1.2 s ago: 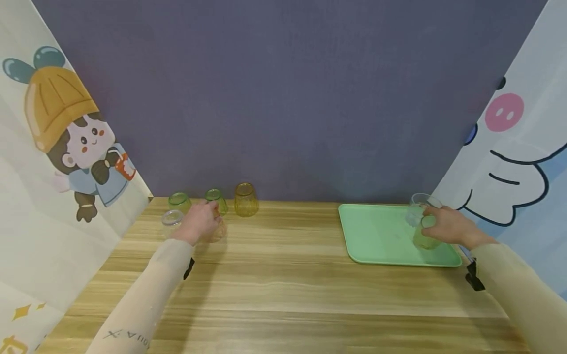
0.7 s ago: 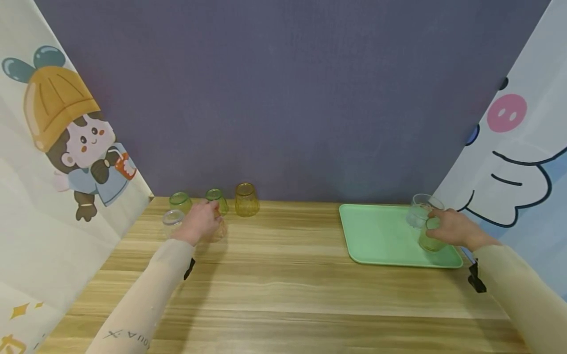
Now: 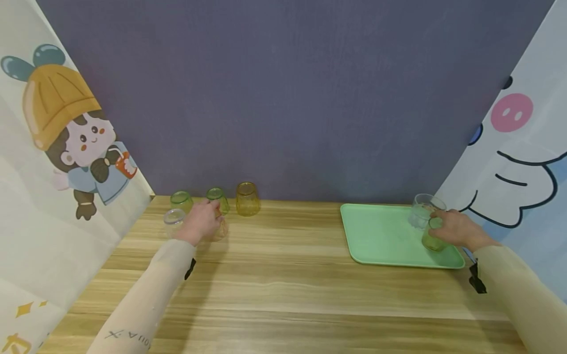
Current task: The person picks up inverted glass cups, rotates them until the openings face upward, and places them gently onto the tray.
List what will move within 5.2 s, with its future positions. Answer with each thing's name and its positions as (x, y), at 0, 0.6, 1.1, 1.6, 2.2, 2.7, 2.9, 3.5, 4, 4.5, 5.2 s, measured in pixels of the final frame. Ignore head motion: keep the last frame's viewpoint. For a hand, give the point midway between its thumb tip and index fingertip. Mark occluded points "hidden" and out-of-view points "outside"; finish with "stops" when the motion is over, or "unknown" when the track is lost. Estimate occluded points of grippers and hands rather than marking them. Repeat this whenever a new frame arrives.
yellow-green glass cup: (437, 234) (437, 234) (437, 233) (434, 204) (418, 160) (420, 159) (425, 157) stops
pink glass cup: (218, 228) (218, 228) (218, 228) (227, 220) (242, 203) (243, 203) (245, 204) (250, 201) (254, 200) (259, 196) (267, 193)
left hand: (223, 213) (222, 214) (221, 214) (229, 206) (240, 190) (243, 190) (244, 191) (248, 191) (250, 190) (255, 188) (262, 186)
right hand: (437, 223) (438, 224) (439, 225) (432, 200) (411, 165) (409, 162) (407, 163) (395, 168) (385, 173) (376, 174) (367, 177)

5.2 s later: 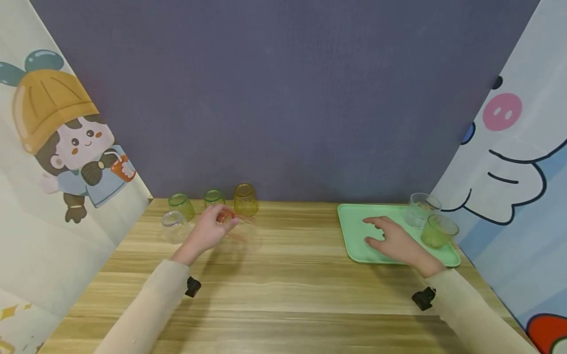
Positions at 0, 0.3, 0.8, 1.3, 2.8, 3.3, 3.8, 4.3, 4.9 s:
pink glass cup: (241, 227) (245, 228) (251, 229) (259, 233) (285, 237) (288, 238) (292, 239) (298, 240) (301, 240)
left hand: (237, 218) (242, 219) (247, 221) (253, 223) (274, 228) (277, 230) (280, 231) (286, 233) (289, 234)
right hand: (367, 231) (357, 232) (350, 232) (344, 235) (334, 232) (327, 231) (321, 232) stops

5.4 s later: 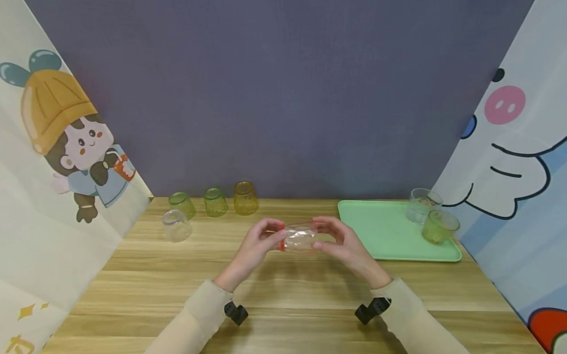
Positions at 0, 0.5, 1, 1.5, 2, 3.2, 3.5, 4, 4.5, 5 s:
pink glass cup: (299, 238) (300, 237) (301, 240) (302, 244) (307, 247) (325, 251) (331, 252) (340, 252) (349, 249) (358, 243)
left hand: (287, 231) (287, 231) (283, 238) (278, 241) (268, 238) (236, 225) (230, 222) (216, 218) (204, 214) (189, 214)
right hand: (316, 233) (317, 234) (318, 235) (315, 239) (317, 242) (330, 245) (333, 247) (338, 248) (344, 243) (356, 236)

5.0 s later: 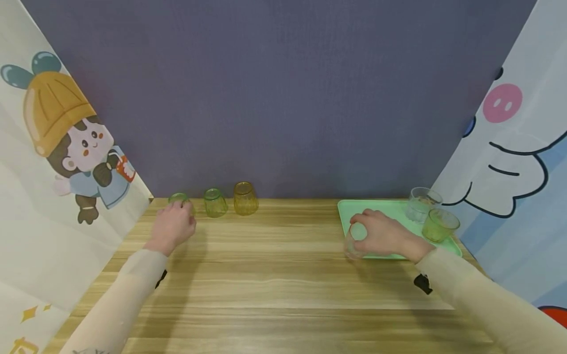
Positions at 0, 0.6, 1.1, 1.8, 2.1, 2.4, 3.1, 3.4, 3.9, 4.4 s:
pink glass cup: (357, 242) (365, 236) (370, 234) (377, 232) (379, 230) (381, 228) (386, 222) (387, 219) (391, 214) (391, 210)
right hand: (355, 235) (363, 230) (368, 227) (375, 225) (378, 224) (380, 222) (387, 216) (388, 212) (392, 206) (393, 204)

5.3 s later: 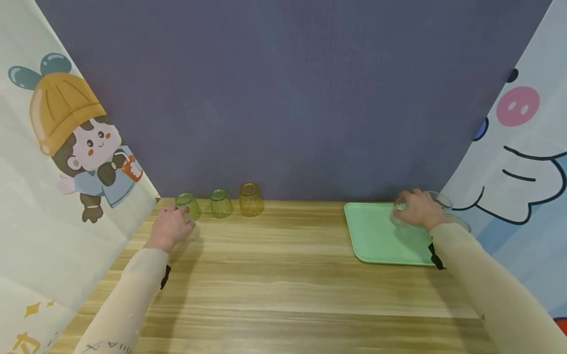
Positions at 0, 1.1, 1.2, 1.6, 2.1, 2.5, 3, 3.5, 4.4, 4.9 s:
clear glass cup: (190, 232) (190, 232) (190, 232) (190, 232) (192, 232) (193, 232) (199, 233) (208, 233) (223, 231) (231, 232)
left hand: (189, 217) (189, 217) (189, 217) (189, 217) (190, 216) (192, 218) (197, 218) (204, 218) (216, 219) (221, 219)
right hand: (401, 208) (399, 205) (398, 205) (398, 205) (397, 207) (397, 208) (396, 213) (390, 217) (379, 228) (372, 231)

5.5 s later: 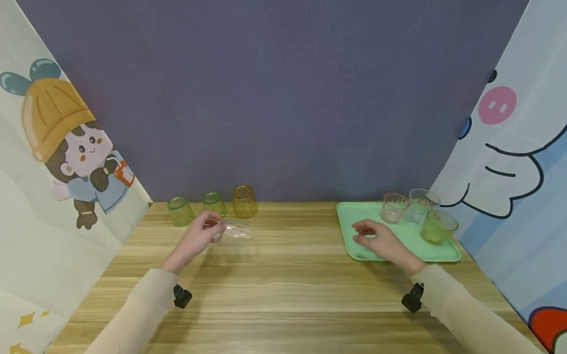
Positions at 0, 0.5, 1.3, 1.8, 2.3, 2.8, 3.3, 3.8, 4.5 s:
clear glass cup: (235, 233) (244, 234) (256, 235) (262, 236) (267, 238) (274, 239) (279, 242) (286, 244) (293, 246)
left hand: (224, 223) (231, 224) (242, 226) (248, 229) (253, 231) (260, 234) (265, 236) (271, 238) (279, 241)
right hand: (357, 232) (353, 234) (343, 239) (336, 239) (330, 240) (324, 240) (322, 239) (318, 240) (314, 242)

